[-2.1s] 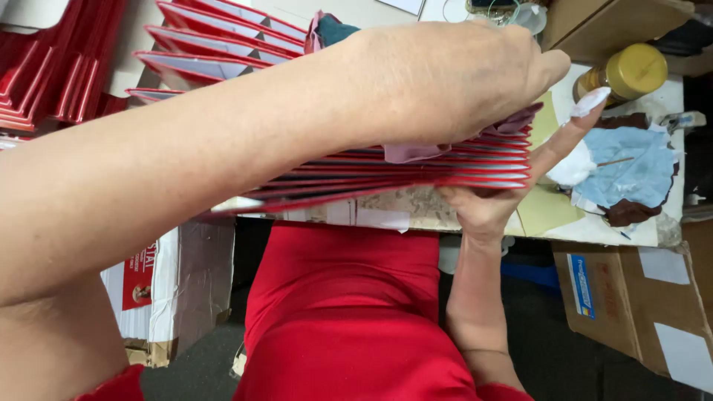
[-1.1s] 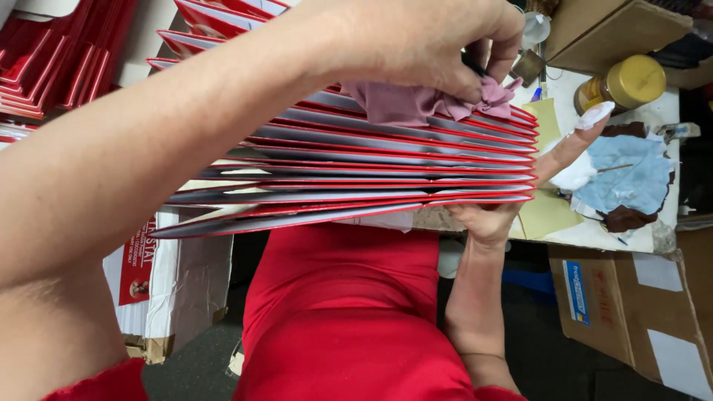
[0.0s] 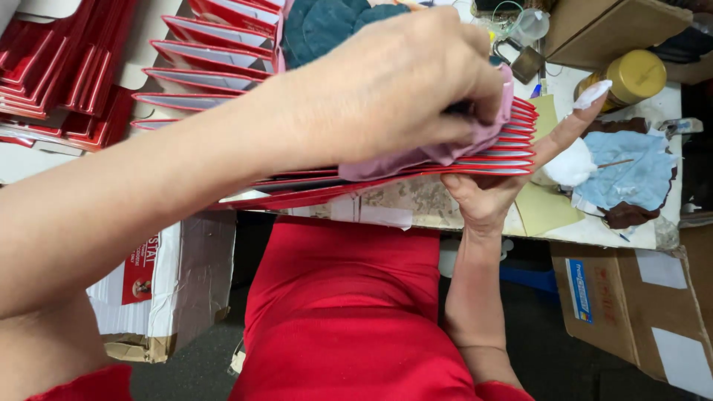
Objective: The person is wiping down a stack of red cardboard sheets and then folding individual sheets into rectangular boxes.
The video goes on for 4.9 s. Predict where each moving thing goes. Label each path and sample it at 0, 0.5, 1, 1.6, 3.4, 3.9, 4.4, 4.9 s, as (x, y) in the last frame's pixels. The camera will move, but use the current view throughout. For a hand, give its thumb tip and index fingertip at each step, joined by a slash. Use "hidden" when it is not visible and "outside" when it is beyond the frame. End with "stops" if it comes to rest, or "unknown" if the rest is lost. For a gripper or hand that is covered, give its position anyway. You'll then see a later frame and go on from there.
stack of red folded cardboard sheets: (323, 139) (322, 134) (319, 135) (317, 139) (317, 124) (357, 101) (406, 107) (398, 111)
multicolored cloth rag: (390, 84) (371, 67) (368, 89) (389, 99) (350, 69) (241, 64) (171, 62) (162, 65)
left hand: (477, 133)/(485, 114) (457, 115)/(482, 103) (497, 100)/(497, 64) (463, 113)/(484, 86) (496, 104)/(495, 82) unknown
right hand: (438, 170)/(550, 91) (437, 175)/(524, 111) (426, 179)/(585, 116) (437, 168)/(563, 109) (415, 179)/(575, 136) (464, 153)/(584, 119) (505, 159)/(603, 130) (495, 164)/(556, 123)

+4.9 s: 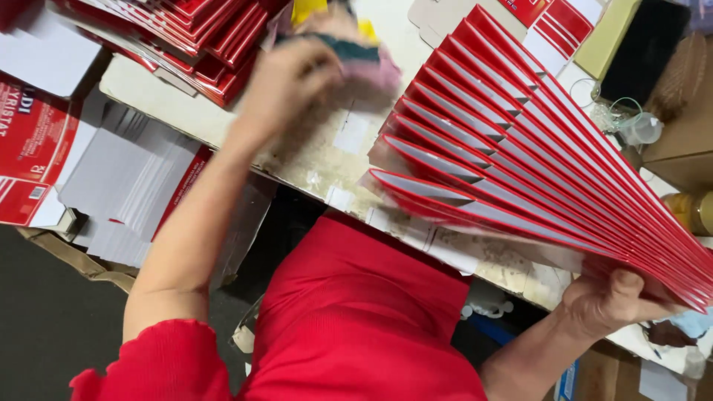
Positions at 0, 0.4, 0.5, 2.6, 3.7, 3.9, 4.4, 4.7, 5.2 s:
stack of red folded cardboard sheets: (529, 173) (523, 179) (524, 180) (525, 168) (537, 161) (540, 164) (500, 166) (491, 170) (504, 183)
multicolored cloth rag: (334, 47) (443, 80) (444, 81) (428, 44) (430, 57) (425, 77) (431, 103) (430, 108) (327, 53)
left hand: (334, 76)/(332, 67) (428, 137)/(412, 112) (431, 138)/(419, 115) (407, 58)/(421, 56) (393, 97)/(442, 29) (392, 107)/(450, 50) (396, 133)/(448, 88) (392, 127)/(434, 63) (345, 42)/(363, 36)
right hand: (623, 264)/(697, 250) (614, 259)/(689, 247) (613, 258)/(688, 246) (622, 254)/outside (630, 262)/outside (629, 253)/(678, 219) (572, 238)/(633, 114) (570, 237)/(687, 122) (575, 250)/(706, 150)

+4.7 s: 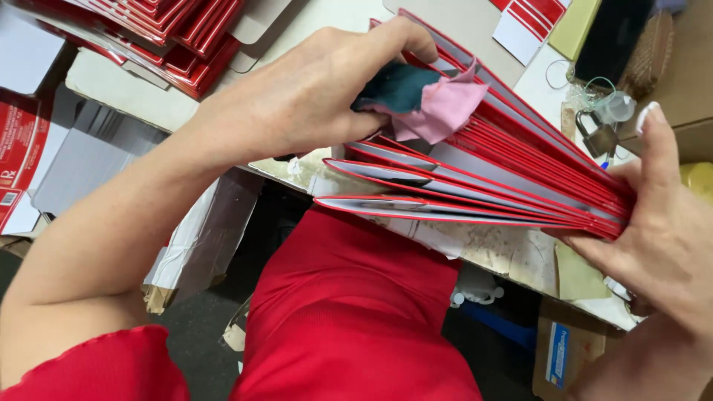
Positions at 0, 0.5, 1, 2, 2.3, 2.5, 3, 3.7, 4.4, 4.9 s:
stack of red folded cardboard sheets: (479, 162) (490, 175) (487, 182) (470, 174) (491, 171) (498, 183) (505, 181) (489, 196) (485, 207) (493, 181)
multicolored cloth rag: (418, 98) (312, 38) (426, 106) (378, 130) (322, 84) (300, 68) (266, 81) stops
left hand: (380, 117)/(424, 51) (331, 25)/(350, 20) (444, 110)/(446, 78) (390, 82)/(385, 65) (298, 21)/(302, 31) (263, 28)/(267, 31) (347, 257)/(341, 165) (384, 269)/(371, 139) (378, 286)/(372, 107) (401, 198)/(397, 36)
right hand: (553, 227)/(666, 113) (558, 240)/(682, 141) (548, 236)/(662, 131) (550, 235)/(622, 137) (565, 242)/(660, 154) (571, 255)/(672, 169) (567, 261)/(607, 238) (561, 268)/(663, 190) (564, 274)/(683, 200) (568, 254)/(674, 175)

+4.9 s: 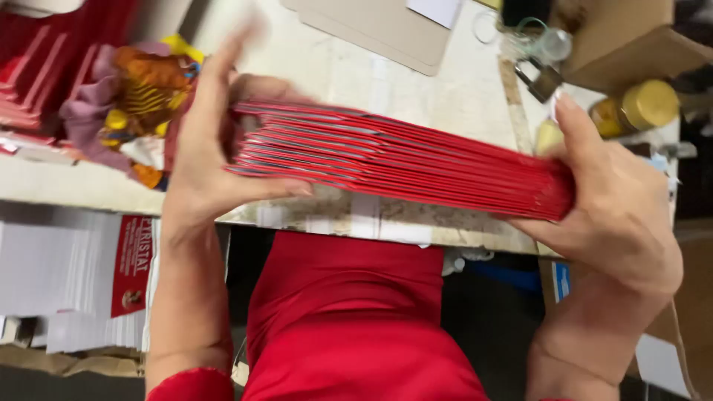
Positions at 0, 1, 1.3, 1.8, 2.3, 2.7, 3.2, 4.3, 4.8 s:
stack of red folded cardboard sheets: (396, 158) (403, 155) (376, 101) (286, 78) outside (256, 130) (298, 99) (283, 82) (293, 73)
multicolored cloth rag: (134, 111) (134, 111) (134, 111) (134, 111) (196, 134) (479, 180) (525, 128) (490, 117) (539, 117)
left hand: (310, 204)/(233, 40) (291, 184)/(214, 68) (327, 260)/(249, 44) (196, 111)/(209, 80) (129, 153)/(73, 93) (280, 175)/(294, 78) (330, 126)/(421, 92) (338, 122)/(412, 109) (321, 94)/(423, 69)
right hand: (504, 201)/(568, 99) (498, 193)/(639, 75) (476, 162)/(575, 49) (439, 108)/(472, 24) (232, 142)/(193, 121) (492, 116)/(573, 33) (562, 85)/(621, 28) (477, 123)/(465, 62) (590, 85)/(655, 24)

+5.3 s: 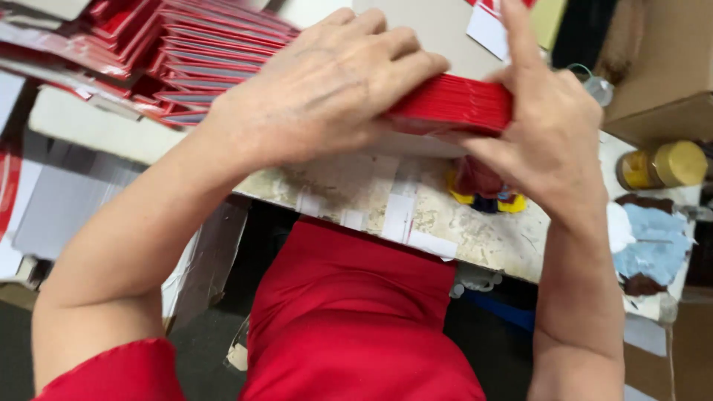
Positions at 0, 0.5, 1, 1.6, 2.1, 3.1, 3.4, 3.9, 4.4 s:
stack of red folded cardboard sheets: (334, 84) (391, 131) (382, 141) (399, 165) (385, 168) (387, 156) (389, 155) (400, 113) (368, 98)
multicolored cloth rag: (487, 184) (487, 184) (487, 184) (487, 184) (487, 184) (487, 184) (487, 184) (487, 184) (519, 206)
left hand: (392, 125)/(439, 52) (271, 171)/(271, 33) (290, 185)/(173, 30) (312, 186)/(285, 131) (310, 232)/(237, 80) (274, 101)/(332, 65) (291, 89)/(312, 72) unknown
right hand: (461, 144)/(511, 17) (489, 187)/(573, 62) (484, 205)/(534, 72) (488, 194)/(537, 92) (485, 205)/(539, 97) (491, 206)/(546, 92) (494, 202)/(545, 91) (484, 175)/(545, 52) (474, 164)/(540, 41)

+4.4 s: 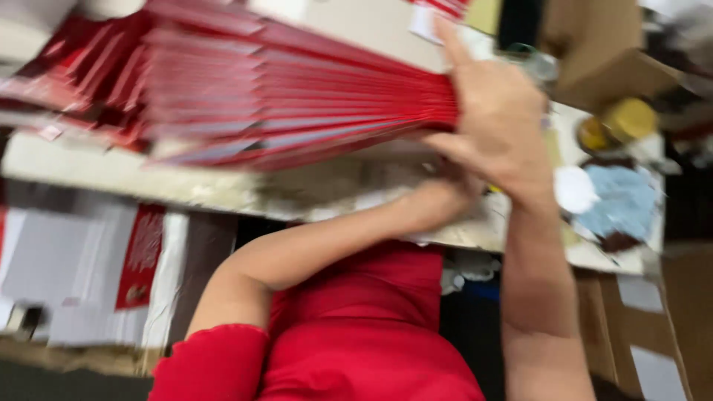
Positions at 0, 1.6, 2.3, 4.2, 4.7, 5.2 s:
stack of red folded cardboard sheets: (306, 95) (335, 133) (185, 14) hidden outside outside
multicolored cloth rag: (479, 184) (382, 196) stops
left hand: (469, 193)/(488, 167) (335, 131)/(333, 99) (166, 124)/(179, 68) unknown
right hand: (419, 145)/(447, 21) (388, 163)/(357, 25) outside unknown

